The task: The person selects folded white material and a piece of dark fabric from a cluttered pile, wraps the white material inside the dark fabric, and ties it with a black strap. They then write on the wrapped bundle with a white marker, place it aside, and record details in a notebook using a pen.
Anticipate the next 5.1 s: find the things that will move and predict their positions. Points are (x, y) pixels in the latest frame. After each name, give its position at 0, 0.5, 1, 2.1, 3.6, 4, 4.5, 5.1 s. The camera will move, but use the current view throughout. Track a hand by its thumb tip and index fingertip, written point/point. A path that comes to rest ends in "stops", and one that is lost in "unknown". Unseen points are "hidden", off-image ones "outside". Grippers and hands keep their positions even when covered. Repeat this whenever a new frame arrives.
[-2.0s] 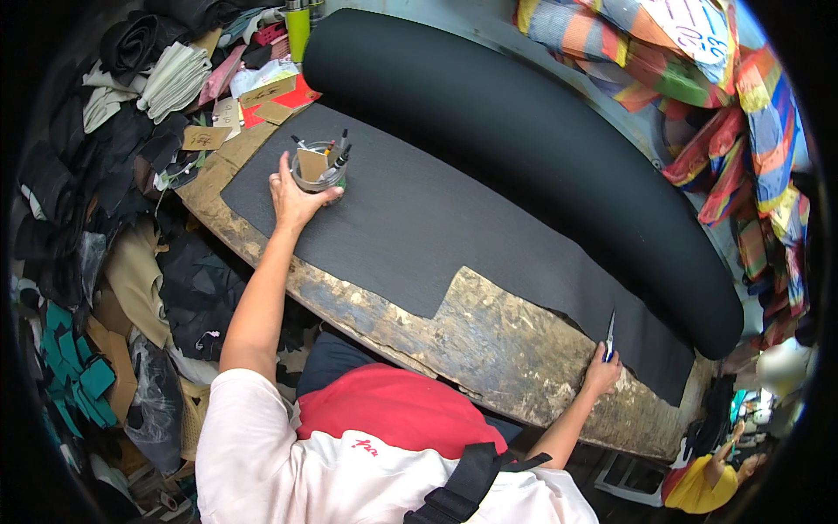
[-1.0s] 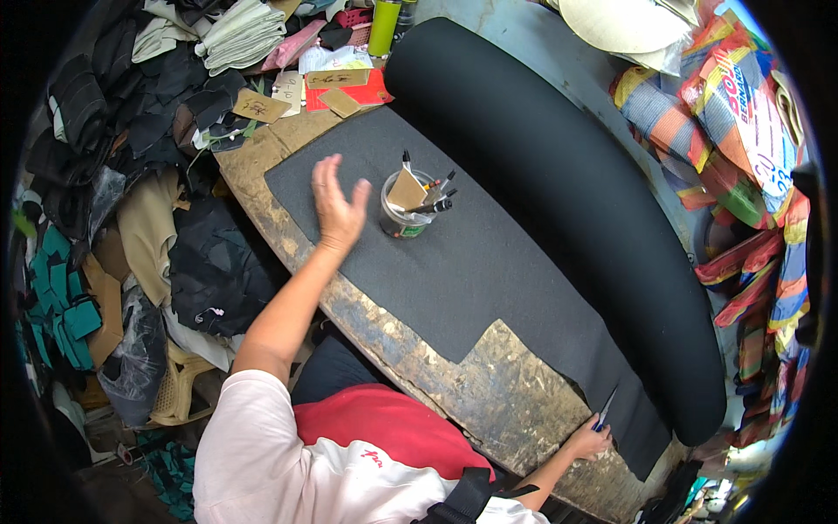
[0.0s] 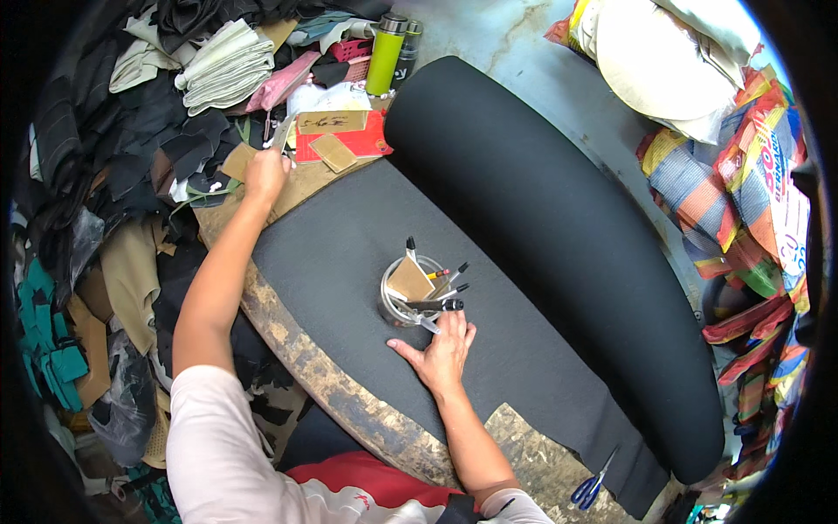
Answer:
red-covered notebook: (343, 136) (343, 136) (351, 142) (332, 97) (644, 325) (632, 342) (585, 366) (586, 364)
ballpoint pen with black ends: hidden hidden hidden hidden hidden hidden (445, 270) (466, 282)
brown cardboard tag with writing: (241, 161) (332, 211) stops
white card tag marked 9-10: (281, 135) (382, 200) stops
left hand: (290, 162)/(282, 163) (319, 147)/(293, 143) (328, 133)/(313, 137) (314, 69)/(306, 72) (631, 332)/(641, 323) (605, 333)/(615, 331) (529, 351)/(541, 349) (541, 350)/(552, 338)
right hand: (389, 345)/(438, 313) (390, 344)/(432, 317) (391, 343)/(431, 320) (391, 337)/(430, 307) (629, 367)/(646, 334) (684, 418)/(693, 411) (453, 267)/(464, 270) (496, 259)/(495, 261)

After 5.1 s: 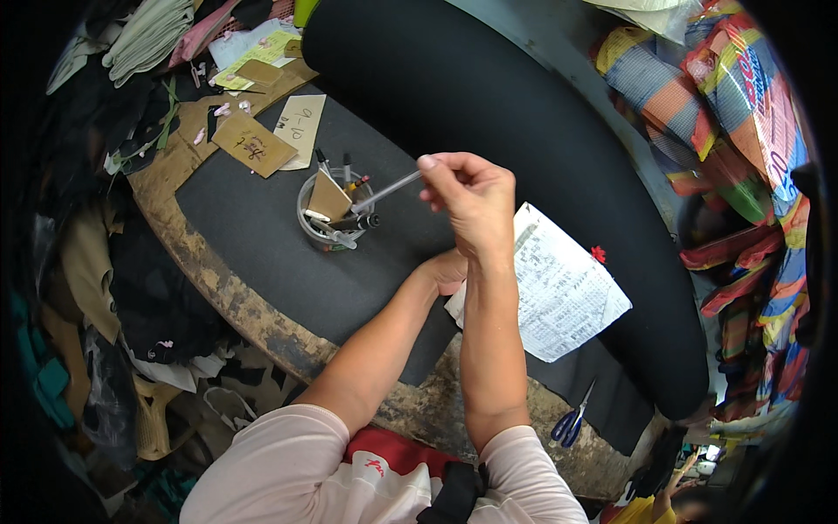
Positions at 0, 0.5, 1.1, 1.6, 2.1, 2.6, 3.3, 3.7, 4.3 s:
red-covered notebook: (550, 284) (563, 303) (472, 341) (496, 355) (483, 350) (499, 363) (487, 350) (480, 349) (493, 351)
ballpoint pen with black ends: (389, 190) (495, 182) (558, 389) (541, 399) (539, 397) (511, 403) (525, 401) (525, 409) (463, 386)
left hand: (495, 269)/(508, 256) (493, 278)/(508, 264) (428, 318)/(434, 279) (458, 326)/(477, 286) (540, 317)/(548, 295) (480, 251)/(489, 255) (478, 289)/(478, 273) (466, 295)/(460, 278) (475, 284)/(468, 275)
right hand: (420, 160)/(422, 165) (585, 192)/(559, 189) (557, 390)/(551, 383) (499, 385)/(542, 388) (496, 382)/(540, 387) (481, 399)/(499, 399) (488, 397)/(510, 394) (476, 400)/(512, 398) (443, 398)/(454, 393)

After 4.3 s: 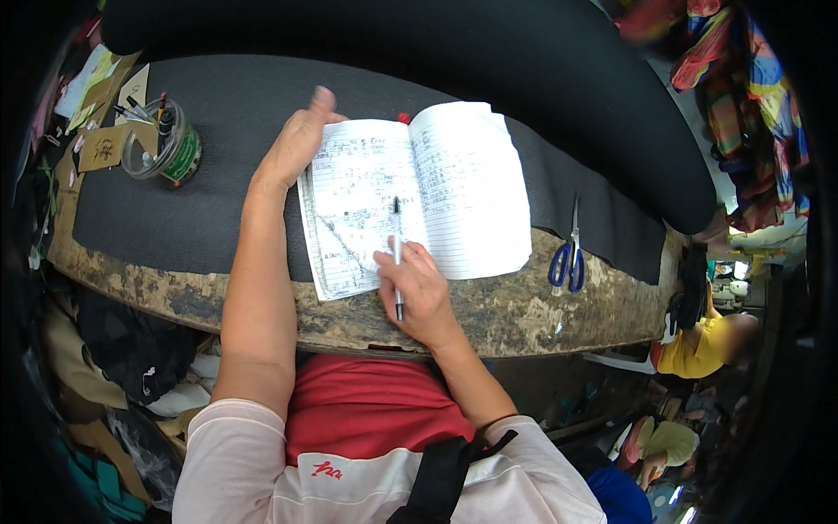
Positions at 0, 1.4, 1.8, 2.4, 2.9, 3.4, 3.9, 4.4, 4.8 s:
red-covered notebook: (415, 199) (403, 198) (399, 179) (395, 184) (418, 184) (404, 184) (404, 187) (403, 185) (419, 178)
ballpoint pen with black ends: (398, 258) (515, 158) (520, 156) (486, 153) (468, 161) (488, 150) (496, 148) (499, 154) (519, 136)
left hand: (354, 132)/(350, 130) (338, 150)/(335, 128) (321, 128)/(315, 81) (319, 128)/(312, 76) (328, 104)/(338, 109) (334, 118)/(333, 119) (343, 131)/(341, 107) (331, 120)/(337, 87) (335, 113)/(346, 113)
right hand: (383, 282)/(388, 270) (541, 154)/(515, 143) (527, 144)/(510, 136) (470, 161)/(481, 142) (444, 147)/(434, 131) (452, 155)/(477, 138) (455, 170)/(488, 147) (470, 166)/(488, 148) (536, 149)/(524, 134)

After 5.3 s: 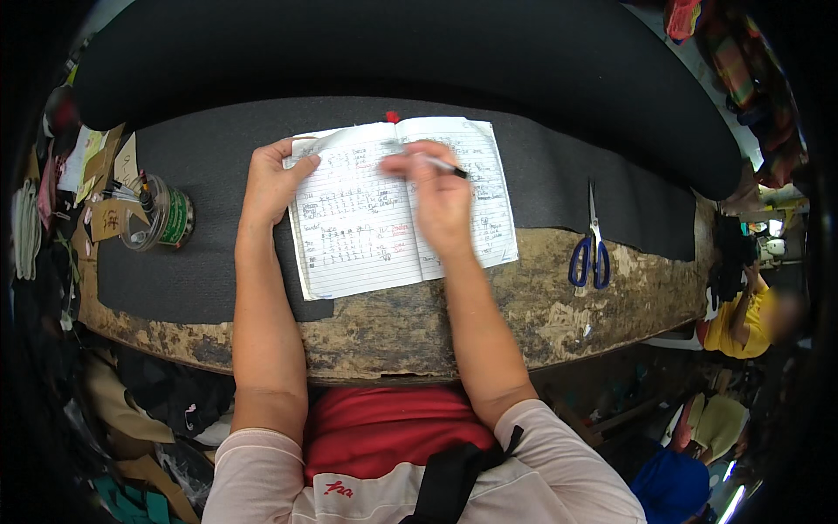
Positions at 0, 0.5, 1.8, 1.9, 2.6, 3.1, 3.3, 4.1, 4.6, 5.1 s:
red-covered notebook: (403, 206) (379, 226) (379, 196) (379, 196) (390, 194) (399, 173) stops
ballpoint pen with black ends: (429, 160) (480, 152) (486, 177) (474, 181) (414, 205) (411, 147) (427, 142) (409, 156) (414, 156) (529, 148)
left hand: (314, 160)/(317, 146) (294, 170)/(286, 119) (300, 137)/(306, 136) (302, 137)/(308, 138) (318, 153)/(323, 155) (319, 139)/(319, 148) (320, 141)/(318, 152) (322, 131)/(321, 149) (327, 130)/(332, 122) (326, 137)/(336, 142)
right hand: (408, 161)/(399, 154) (455, 171)/(466, 153) (432, 171)/(463, 152) (416, 175)/(449, 156) (365, 185)/(391, 173) (363, 217)/(403, 144) (370, 215)/(405, 142) (342, 234)/(398, 142) (351, 234)/(400, 145) (433, 179)/(525, 123)

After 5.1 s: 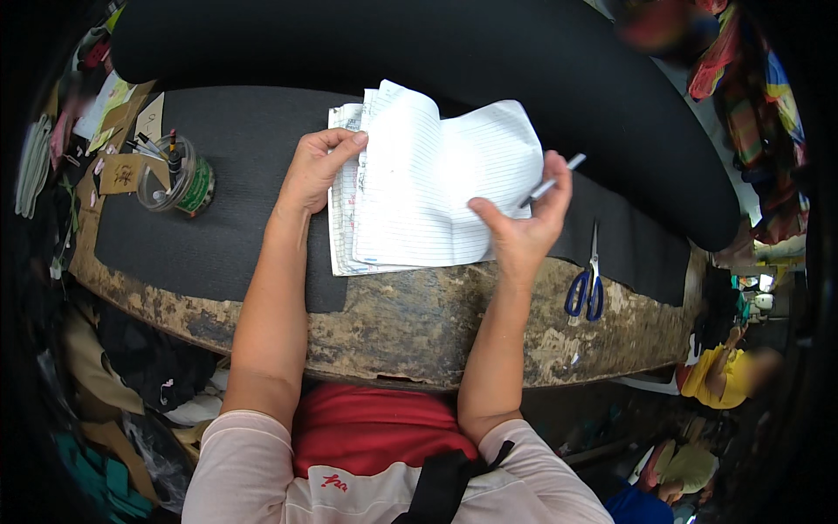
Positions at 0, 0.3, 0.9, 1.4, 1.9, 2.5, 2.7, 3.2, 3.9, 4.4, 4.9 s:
red-covered notebook: (432, 186) (433, 193) (439, 213) (432, 216) (437, 210) (450, 210) (452, 210) (451, 210) (458, 223) stops
ballpoint pen with black ends: (551, 181) (581, 212) (494, 197) (461, 203) (430, 225) (466, 237) (479, 226) (467, 225) (533, 195) (533, 196) (527, 190)
left hand: (363, 137)/(370, 144) (360, 135)/(369, 143) (368, 160)/(371, 153) (348, 124)/(354, 115) (359, 136)/(374, 120) (347, 124)/(377, 119) (350, 124)/(383, 122) (356, 123)/(392, 123) (376, 131)/(404, 131) stops
right hand: (461, 196)/(550, 158) (574, 194)/(588, 185) (494, 181)/(484, 164) (472, 189)/(435, 173) (427, 204)/(401, 198) (441, 195)/(445, 189) (468, 189)/(459, 179) (438, 188)/(443, 178) (528, 170)/(519, 169) (521, 170)/(518, 165) (514, 163)/(504, 169)

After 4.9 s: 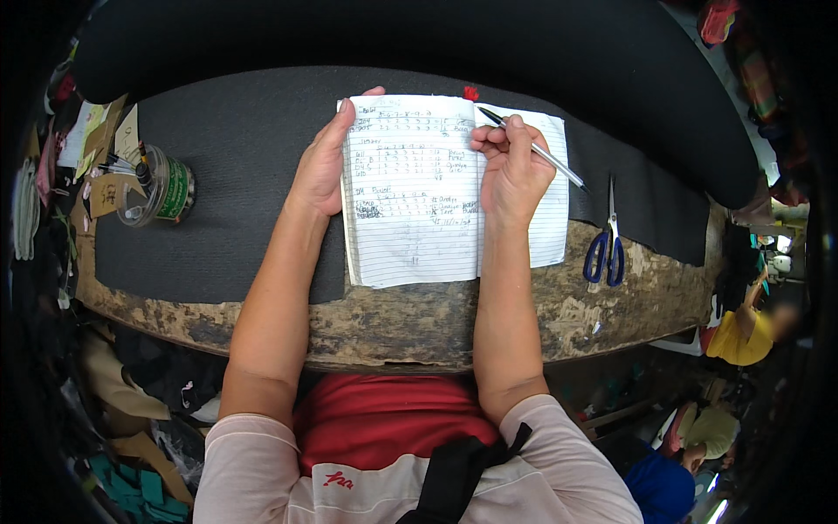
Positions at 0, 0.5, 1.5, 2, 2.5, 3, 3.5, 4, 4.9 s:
red-covered notebook: (454, 190) (454, 189) (435, 166) (437, 167) (462, 193) (464, 192) (445, 170) (442, 172) (414, 162)
ballpoint pen with black ends: (532, 147) (529, 150) (522, 152) (520, 155) (458, 178) (454, 178) (447, 182) (411, 185) (559, 176)
left hand: (350, 100)/(385, 97) (349, 98)/(383, 97) (315, 90)/(352, 81) (315, 90)/(353, 82) (355, 104)/(389, 101) (360, 107)/(392, 104) (326, 95)/(360, 86) (351, 144)/(361, 107) (310, 152)/(320, 107)
right hand: (514, 117)/(503, 125) (507, 116)/(491, 133) (495, 118)/(483, 125) (490, 122)/(481, 127) (413, 147)/(419, 140) (406, 146)/(412, 138) (396, 164)/(411, 127) (380, 175)/(388, 142) (522, 162)/(537, 150)

